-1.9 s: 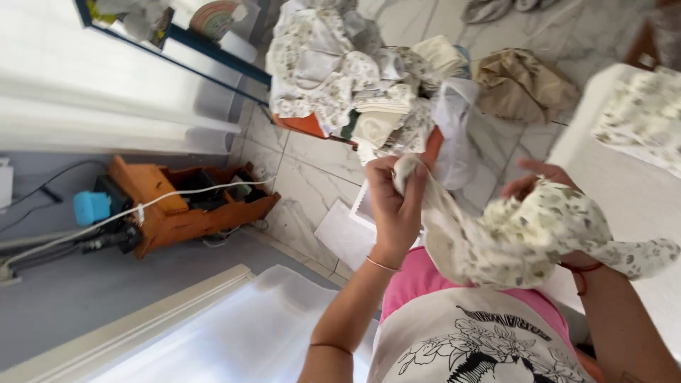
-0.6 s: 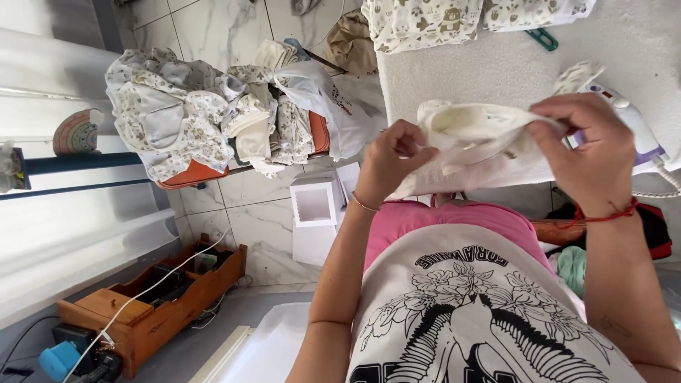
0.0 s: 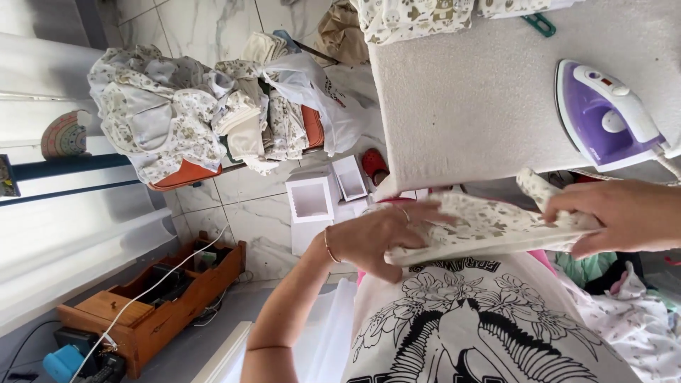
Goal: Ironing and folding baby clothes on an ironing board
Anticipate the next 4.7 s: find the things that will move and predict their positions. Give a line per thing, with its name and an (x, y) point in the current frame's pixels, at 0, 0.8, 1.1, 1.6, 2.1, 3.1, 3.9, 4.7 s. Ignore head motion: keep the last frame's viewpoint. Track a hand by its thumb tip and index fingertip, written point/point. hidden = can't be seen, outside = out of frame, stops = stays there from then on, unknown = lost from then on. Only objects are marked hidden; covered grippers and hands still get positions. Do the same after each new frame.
cream patterned long-sleeve baby bodysuit: (490, 226) (458, 59) (460, 76) (449, 48) (449, 48) (465, 52) (478, 71) (466, 92)
purple and white steam iron: (606, 115) (606, 115) (612, 118) (462, 125) (454, 119) (438, 121) (636, 86) (607, 124)
left hand: (412, 267)/(425, 253) (430, 120)/(436, 107) (470, 157)/(466, 160) (386, 114)/(386, 117) (375, 129)/(377, 133) (365, 100)/(364, 109) (448, 146)/(445, 145) (378, 140)/(369, 123)

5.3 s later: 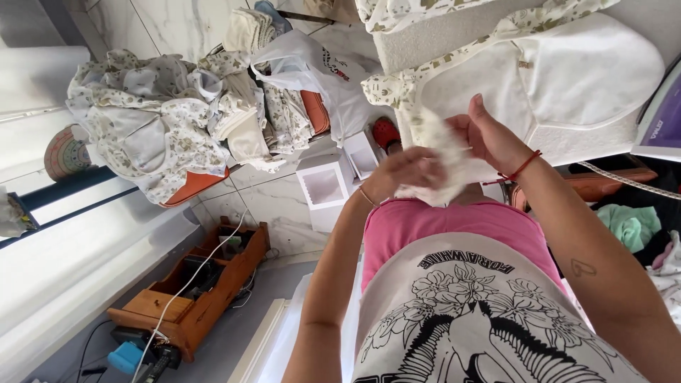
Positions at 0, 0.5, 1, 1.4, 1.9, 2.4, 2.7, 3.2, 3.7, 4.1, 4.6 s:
cream patterned long-sleeve baby bodysuit: (490, 90) (485, 100) (493, 96) (498, 98) (487, 97) (489, 93) (487, 89) (503, 87) (509, 92) (508, 98) (515, 99)
left hand: (430, 167)/(437, 155) (393, 72)/(382, 79) (412, 86)/(417, 82) (427, 72)/(435, 70) (415, 66)/(428, 58) (426, 58)/(430, 51) (423, 38)/(422, 34) (454, 120)/(451, 70) (483, 108)/(503, 95) (498, 68)/(498, 69) (503, 66)/(507, 62)
right hand: (477, 99)/(454, 118) (489, 94)/(493, 96) (490, 127)/(495, 130) (499, 141)/(521, 127) (499, 84)/(502, 84) (506, 84)/(506, 83) (518, 79)/(517, 75) (452, 174)/(462, 169) (532, 57)/(532, 59) (525, 64)/(525, 57) (542, 66)/(535, 56)

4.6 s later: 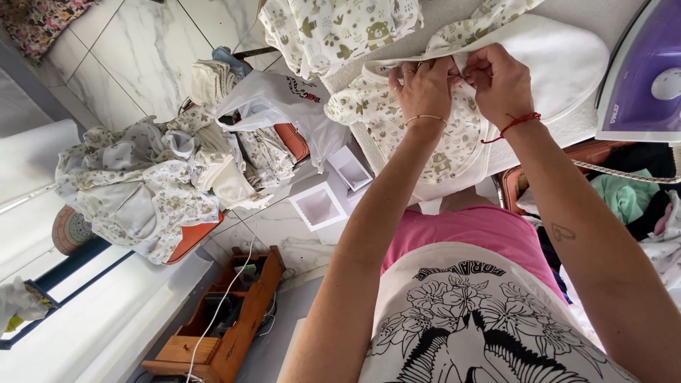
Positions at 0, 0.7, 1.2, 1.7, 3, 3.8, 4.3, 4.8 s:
cream patterned long-sleeve baby bodysuit: (460, 112) (464, 108) (423, 103) (415, 116) (427, 106) (446, 107) (419, 110) (420, 101)
left hand: (443, 79)/(446, 74) (458, 79)/(454, 73) (394, 143)/(387, 135) (365, 153)/(362, 154) (351, 134)/(354, 130) (433, 44)/(427, 35) (505, 72)/(496, 20) (541, 111)/(563, 96)
right hand: (480, 74)/(469, 67) (544, 51)/(566, 46) (460, 150)/(466, 140) (441, 133)/(443, 123) (377, 111)/(364, 103) (568, 3)/outside (560, 33)/outside (657, 53)/outside

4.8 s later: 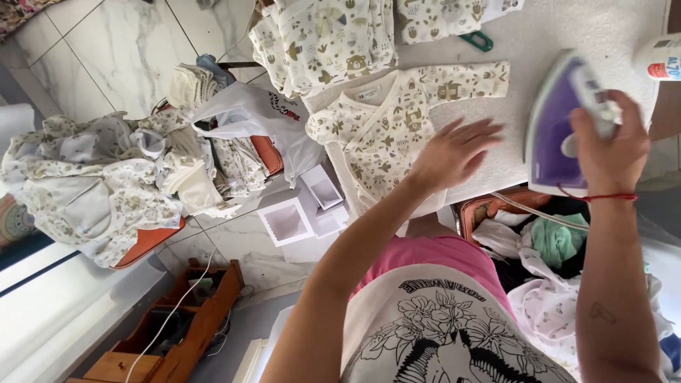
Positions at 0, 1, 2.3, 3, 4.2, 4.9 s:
cream patterned long-sleeve baby bodysuit: (388, 128) (387, 143) (386, 125) (386, 123) (384, 115) (396, 147)
purple and white steam iron: (569, 128) hidden (548, 114) stops
left hand: (488, 149)/(506, 139) (340, 142)/(330, 147) (387, 193)/(383, 184) (392, 186)/(388, 181) (384, 170)/(367, 160) (304, 189)/(296, 187)

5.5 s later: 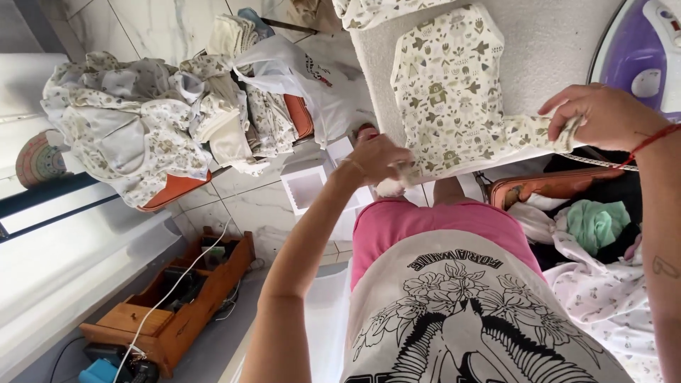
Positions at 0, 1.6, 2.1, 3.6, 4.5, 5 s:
cream patterned long-sleeve baby bodysuit: (449, 101) (466, 81) (457, 86) (453, 97) (461, 122) (467, 81)
left hand: (401, 174)/(403, 174) (461, 162)/(456, 158) (471, 154)/(475, 134) (435, 168)/(439, 155) (437, 139)/(422, 133) (430, 146)/(441, 130)

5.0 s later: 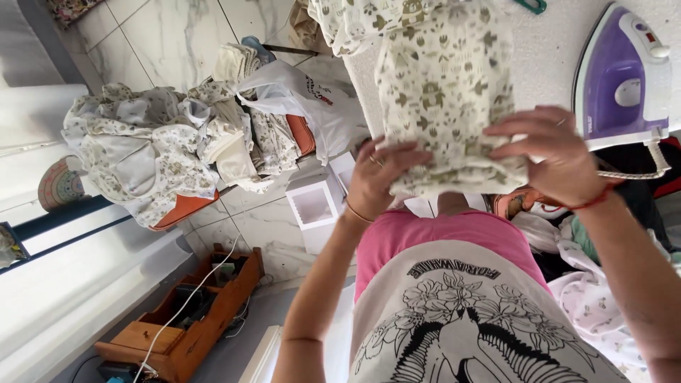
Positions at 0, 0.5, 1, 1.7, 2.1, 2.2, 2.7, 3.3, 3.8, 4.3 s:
cream patterned long-sleeve baby bodysuit: (447, 106) (452, 116) (457, 113) (461, 130) (460, 138) (455, 136) (455, 120) (498, 58) outside hidden
left hand: (414, 167)/(423, 154) (412, 159)/(421, 154) (423, 153)/(424, 147) (419, 95)/(429, 83) (418, 141)/(443, 133) (420, 177)/(444, 167) (410, 124)/(410, 137) (463, 64)/(431, 50) (414, 89)/(422, 73) (167, 189)/(158, 192)
right hand: (497, 151)/(492, 153) (490, 137)/(504, 132) (500, 140)/(509, 132) (501, 87)/(493, 82) (517, 161)/(487, 139) (511, 183)/(476, 164) (493, 105)/(500, 108) (533, 49)/(567, 51) outside (321, 120)/(315, 109)

